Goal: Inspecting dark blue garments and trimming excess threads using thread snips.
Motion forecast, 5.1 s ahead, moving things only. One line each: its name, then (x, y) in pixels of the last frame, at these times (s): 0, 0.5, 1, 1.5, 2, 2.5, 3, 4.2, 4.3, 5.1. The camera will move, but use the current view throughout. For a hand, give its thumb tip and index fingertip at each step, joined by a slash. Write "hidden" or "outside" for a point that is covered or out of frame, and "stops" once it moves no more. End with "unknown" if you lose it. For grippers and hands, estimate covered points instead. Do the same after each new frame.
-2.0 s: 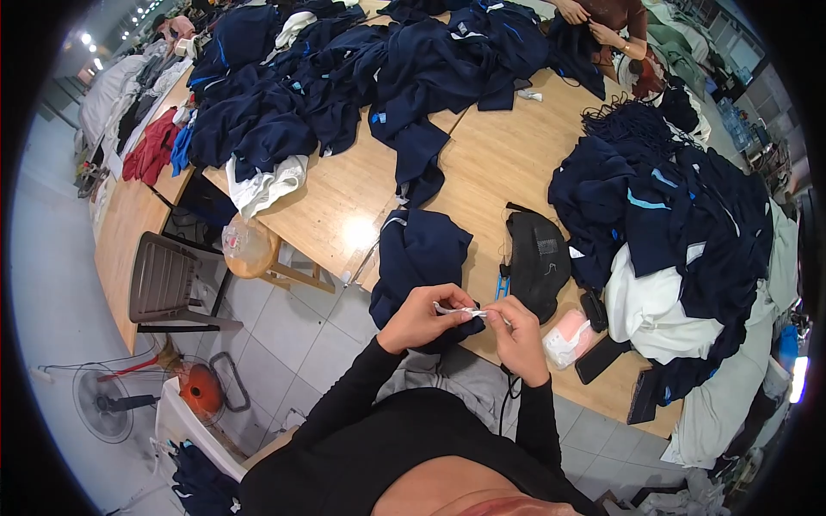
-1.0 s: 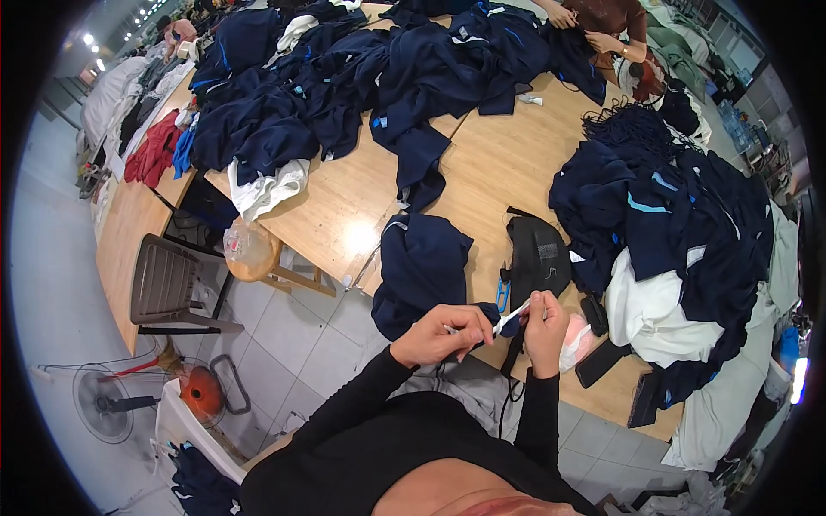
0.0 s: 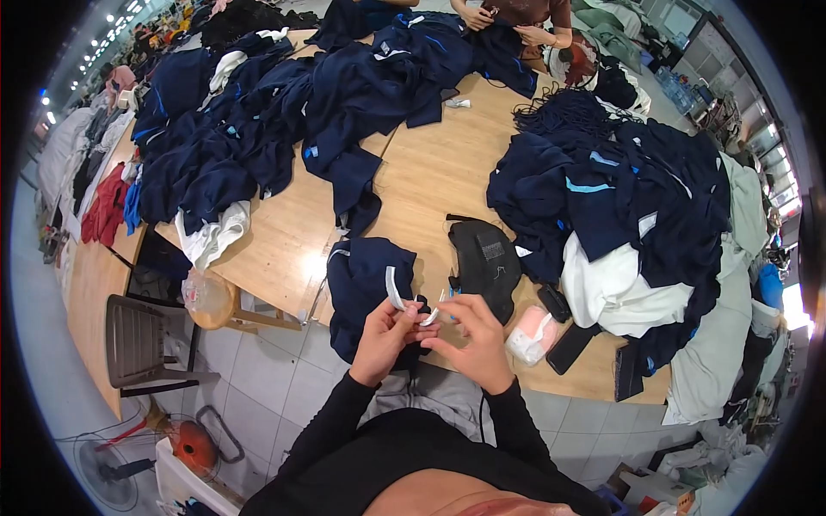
left hand: (412, 308)/(422, 306) (411, 315)/(411, 314) (411, 329)/(423, 323) (403, 319)/(410, 324) (427, 337)/(436, 339) (433, 335)/(429, 329) (429, 334)/(431, 324) (425, 322)/(428, 325) stops
right hand: (433, 332)/(443, 308) (452, 325)/(453, 322) (449, 327)/(442, 319) (436, 338)/(440, 329) (429, 342)/(436, 335) (433, 331)/(436, 327) (442, 320)/(442, 318) (433, 330)/(433, 323) (434, 330)/(435, 325) (433, 334)/(439, 329)

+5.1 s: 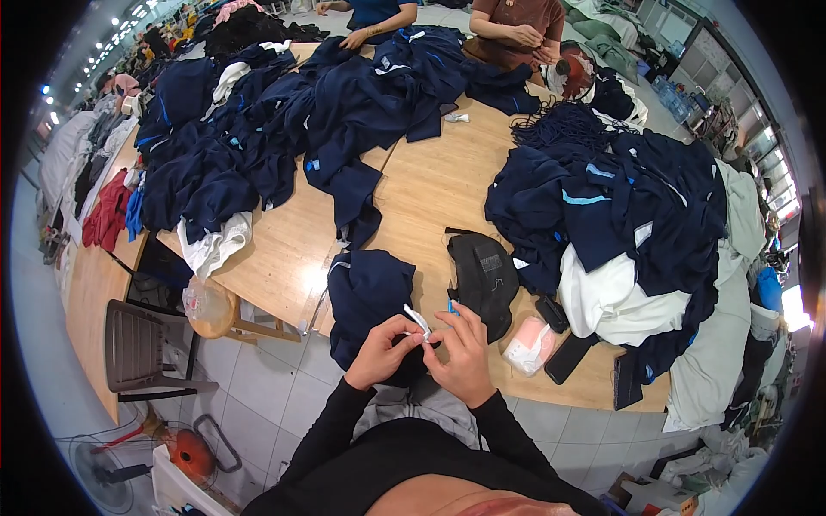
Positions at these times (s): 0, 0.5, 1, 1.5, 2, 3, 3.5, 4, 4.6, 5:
navy garment with white drawstring: (372, 302) (372, 302) (373, 297) (372, 297) (373, 297) (380, 309) (390, 309) (398, 298) (398, 291) (392, 297)
left hand: (420, 337)/(421, 338) (422, 337)/(423, 337) (404, 323)/(406, 319) (413, 330)/(410, 325) (397, 319)/(392, 320) (416, 364)/(412, 302) (373, 303)/(367, 285) (373, 301)/(359, 274) (393, 317)/(378, 286) (391, 324)/(369, 301)
right hand: (430, 345)/(437, 340) (432, 344)/(436, 337) (431, 345)/(435, 342) (431, 341)/(437, 337) (424, 343)/(428, 340) (427, 343)/(439, 329) (441, 349)/(450, 336) (445, 344)/(445, 324) (422, 351)/(421, 334) (415, 361)/(418, 342)

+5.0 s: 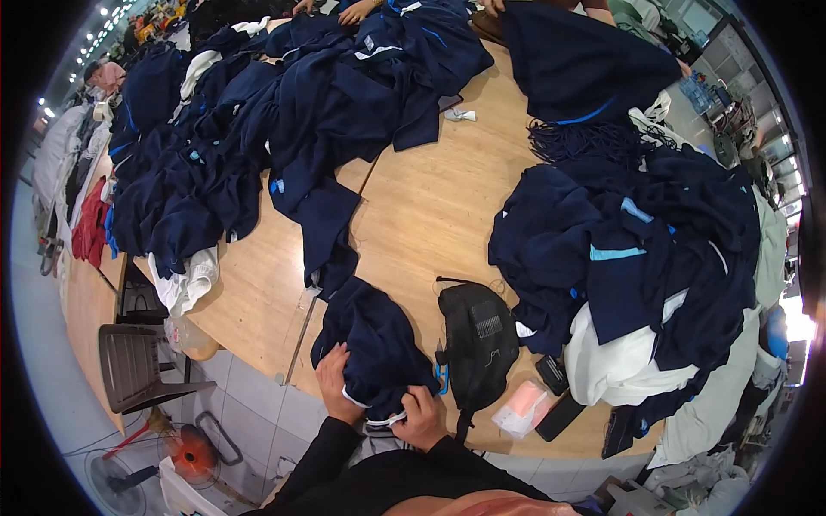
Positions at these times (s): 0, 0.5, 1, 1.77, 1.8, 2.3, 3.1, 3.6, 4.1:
navy garment with white drawstring: (374, 346) (375, 345) (376, 340) (385, 338) (387, 338) (381, 344) (377, 373) (362, 357) (141, 216)
left hand: (373, 377)/(348, 353) (375, 375)/(351, 353) (374, 366)/(354, 343) (385, 377)/(363, 350) (385, 378)/(363, 351) (381, 379)/(357, 348) (376, 412)/(350, 377) (376, 399)/(365, 368) unknown
right hand: (400, 413)/(402, 396) (398, 409)/(405, 395) (409, 397)/(412, 383) (411, 403)/(423, 384) (410, 405)/(423, 385) (401, 411)/(409, 390) (418, 409)/(447, 381) (381, 429)/(400, 400) (430, 418)/(449, 393)

